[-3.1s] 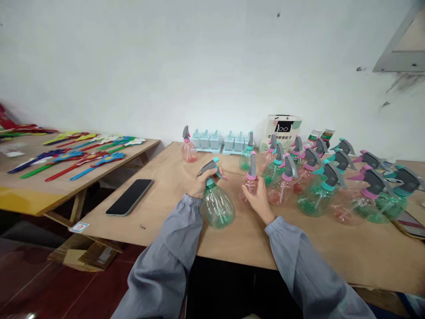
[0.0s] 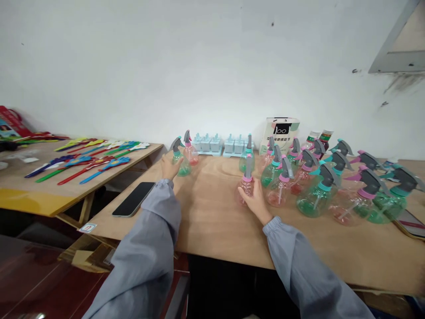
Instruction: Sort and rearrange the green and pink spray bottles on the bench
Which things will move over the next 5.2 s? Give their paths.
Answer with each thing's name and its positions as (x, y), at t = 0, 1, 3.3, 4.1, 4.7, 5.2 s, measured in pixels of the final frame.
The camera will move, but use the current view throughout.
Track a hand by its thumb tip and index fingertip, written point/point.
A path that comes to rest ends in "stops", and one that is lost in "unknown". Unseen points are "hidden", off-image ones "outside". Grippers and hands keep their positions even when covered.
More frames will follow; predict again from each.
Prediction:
pink spray bottle: (247, 185) (212, 196) (164, 183) (162, 173) stops
green spray bottle: (246, 157) (247, 152) (249, 189) (248, 188) (249, 188) (241, 191)
right hand: (240, 187)/(247, 177) (240, 158)/(254, 152) (244, 194)/(255, 179) (244, 194)/(255, 180) (243, 194)/(254, 180) (236, 201)/(243, 184)

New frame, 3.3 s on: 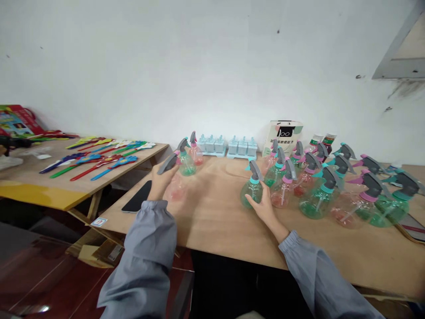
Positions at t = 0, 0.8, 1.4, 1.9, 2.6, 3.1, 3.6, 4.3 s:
pink spray bottle: (174, 181) (171, 172) stops
green spray bottle: (253, 189) (252, 188) (253, 188) (245, 191) (225, 197) (232, 201) (230, 199) (229, 199)
pink spray bottle: (284, 190) (284, 190) (284, 190) (284, 190) (280, 190) (264, 194) stops
left hand: (176, 163)/(173, 163) (176, 162)/(172, 163) (170, 160)/(157, 158) (255, 185)/(242, 165) (225, 178)/(229, 169) (230, 179)/(234, 172) (227, 177)/(230, 173) (227, 177)/(230, 174)
right hand: (247, 194)/(258, 180) (247, 194)/(258, 180) (247, 194)/(258, 180) (239, 201)/(247, 185) (271, 185)/(279, 178) (260, 190)/(263, 186) stops

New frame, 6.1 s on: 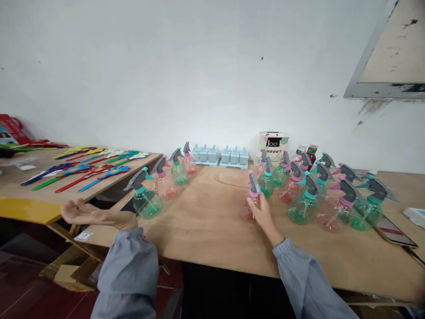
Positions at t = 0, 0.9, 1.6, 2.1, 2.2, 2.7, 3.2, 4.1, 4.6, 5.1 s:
pink spray bottle: (251, 201) (236, 208) (237, 211) (238, 212) (238, 212) (238, 212) (230, 207) (201, 180) (203, 170) (205, 161)
green spray bottle: (266, 181) (265, 180) (265, 199) (264, 199) (263, 199) (263, 199) (263, 199) (263, 200) (260, 199) (260, 199)
left hand: (111, 195)/(117, 176) (233, 185)/(236, 179) (228, 192)/(229, 188) (231, 192)/(233, 187) (232, 192)/(234, 187) (232, 193)/(231, 191) (228, 191)/(228, 188) (206, 188)/(195, 180) unknown
right hand: (248, 198)/(250, 194) (261, 174)/(276, 168) (260, 196)/(265, 190) (260, 196)/(265, 190) (260, 196)/(265, 191) (260, 196)/(265, 191) (260, 196)/(264, 191) (260, 196)/(265, 190) (257, 199)/(261, 192) (255, 202)/(261, 193)

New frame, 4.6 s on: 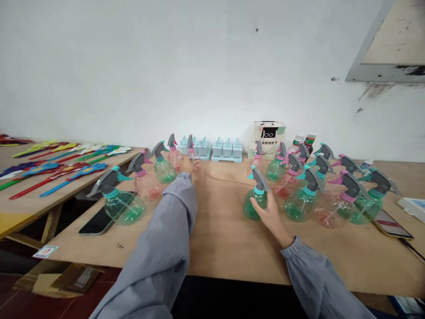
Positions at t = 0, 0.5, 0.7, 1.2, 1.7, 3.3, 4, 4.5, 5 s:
pink spray bottle: (190, 166) (192, 155) stops
green spray bottle: (256, 198) (256, 198) (247, 199) (226, 204) (219, 215) (221, 228) (202, 196) (185, 192) (184, 179)
pink spray bottle: (256, 161) (256, 161) (256, 161) (257, 164) (255, 180) (258, 198) stops
right hand: (252, 197)/(257, 189) (251, 200)/(256, 189) (242, 202)/(247, 188) (252, 161)/(266, 154) (247, 184)/(259, 172) (251, 205)/(262, 187) stops

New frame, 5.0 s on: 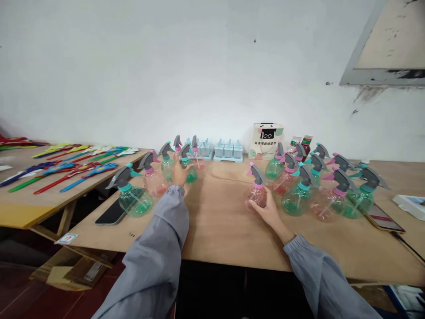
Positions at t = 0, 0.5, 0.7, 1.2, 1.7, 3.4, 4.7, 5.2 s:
green spray bottle: (190, 174) (189, 165) stops
pink spray bottle: (256, 194) (255, 193) (254, 194) (240, 197) (231, 198) (234, 209) (188, 188) (175, 179)
green spray bottle: (297, 195) (297, 195) (297, 195) (297, 195) (290, 195) (259, 190) stops
right hand: (250, 201)/(260, 185) (248, 202)/(260, 187) (251, 201)/(260, 187) (261, 201)/(267, 188) (281, 192)/(296, 185) (255, 189)/(262, 180) stops

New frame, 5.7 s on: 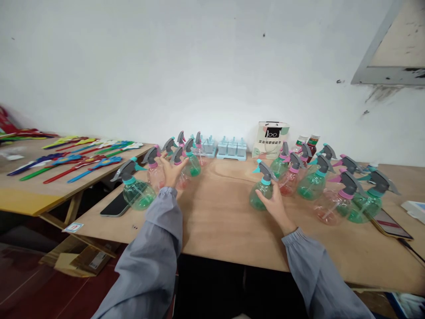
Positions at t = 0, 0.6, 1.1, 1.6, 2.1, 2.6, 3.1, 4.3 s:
green spray bottle: (262, 191) (249, 195) (233, 198) (228, 203) (230, 205) (233, 204) hidden (161, 193)
pink spray bottle: (290, 177) (290, 177) (290, 177) (271, 188) (263, 192) stops
right hand: (257, 190)/(265, 181) (244, 199)/(250, 186) (284, 179)/(301, 169) (265, 189)/(276, 178) (257, 197)/(266, 181) stops

